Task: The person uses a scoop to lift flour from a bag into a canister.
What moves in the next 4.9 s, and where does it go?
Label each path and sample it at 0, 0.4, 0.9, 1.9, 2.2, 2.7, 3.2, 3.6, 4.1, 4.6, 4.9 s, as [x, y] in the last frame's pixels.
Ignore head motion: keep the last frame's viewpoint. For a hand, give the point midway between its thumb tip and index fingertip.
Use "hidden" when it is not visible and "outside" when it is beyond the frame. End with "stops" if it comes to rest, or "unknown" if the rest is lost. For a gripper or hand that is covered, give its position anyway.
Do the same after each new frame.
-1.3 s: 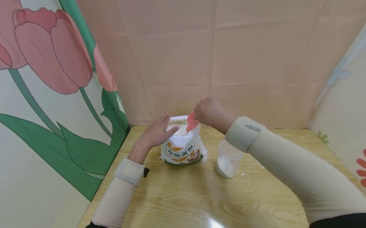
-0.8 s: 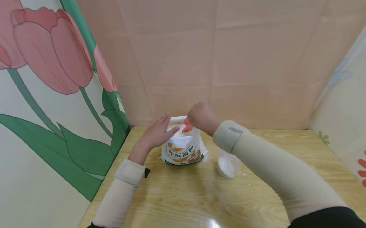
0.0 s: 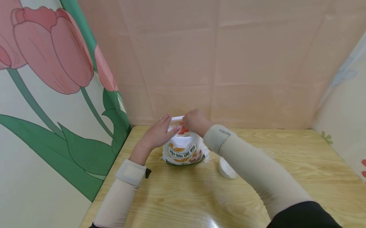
pink plastic scoop: [184, 129] [184, 129] [182, 129] [188, 127] [188, 127] [191, 124] [199, 124] [206, 126] [218, 129] [230, 136] [236, 140]
right hand: [195, 125] [196, 126] [196, 127] [203, 128] [204, 128] [207, 126] [217, 128] [226, 130] [238, 134] [251, 143] [257, 148]

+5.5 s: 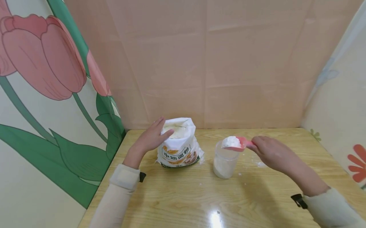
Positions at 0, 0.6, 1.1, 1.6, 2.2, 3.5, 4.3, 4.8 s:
pink plastic scoop: [236, 144] [240, 146] [239, 145] [238, 145] [235, 143] [215, 125] [192, 120] [182, 128]
right hand: [258, 149] [261, 150] [259, 147] [256, 142] [252, 141] [233, 123] [210, 118] [196, 123]

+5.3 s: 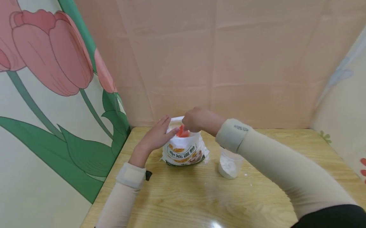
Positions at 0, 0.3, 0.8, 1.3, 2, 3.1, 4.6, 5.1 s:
pink plastic scoop: [183, 131] [181, 132] [180, 133] [181, 133] [183, 129] [188, 126] [199, 122] [207, 121]
right hand: [195, 129] [191, 131] [189, 134] [190, 134] [198, 127] [203, 128] [218, 125] [227, 125]

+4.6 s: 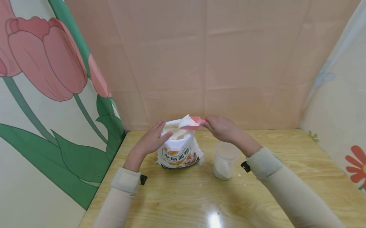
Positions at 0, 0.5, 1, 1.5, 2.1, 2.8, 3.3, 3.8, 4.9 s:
pink plastic scoop: [193, 124] [200, 122] [210, 125] [218, 131] [225, 135] [231, 141] [237, 145] [240, 147] [242, 146]
right hand: [211, 126] [219, 126] [230, 130] [238, 136] [245, 142] [251, 147] [257, 151] [261, 153] [262, 148]

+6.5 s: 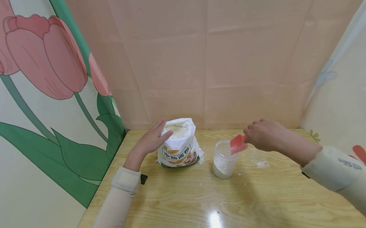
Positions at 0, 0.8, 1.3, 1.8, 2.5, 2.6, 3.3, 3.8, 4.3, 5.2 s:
pink plastic scoop: [238, 144] [236, 140] [231, 140] [221, 133] [198, 120] [195, 120] [180, 129] [175, 131] stops
right hand: [256, 142] [258, 141] [253, 144] [243, 137] [218, 121] [214, 120] [194, 125] [188, 128] [183, 134] [186, 131]

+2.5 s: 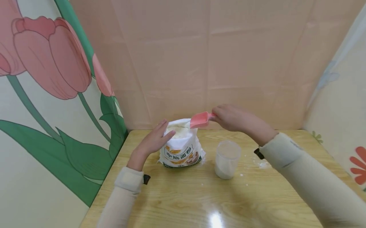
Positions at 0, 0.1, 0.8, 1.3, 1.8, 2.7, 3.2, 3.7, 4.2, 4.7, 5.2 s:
pink plastic scoop: [200, 120] [197, 120] [182, 129] [177, 131] [174, 131] [177, 131] [182, 130] [185, 127] [187, 126] [188, 125] [193, 124]
right hand: [220, 121] [216, 120] [196, 125] [190, 128] [185, 134] [188, 131] [198, 129] [201, 128] [203, 129] [205, 127] [211, 127]

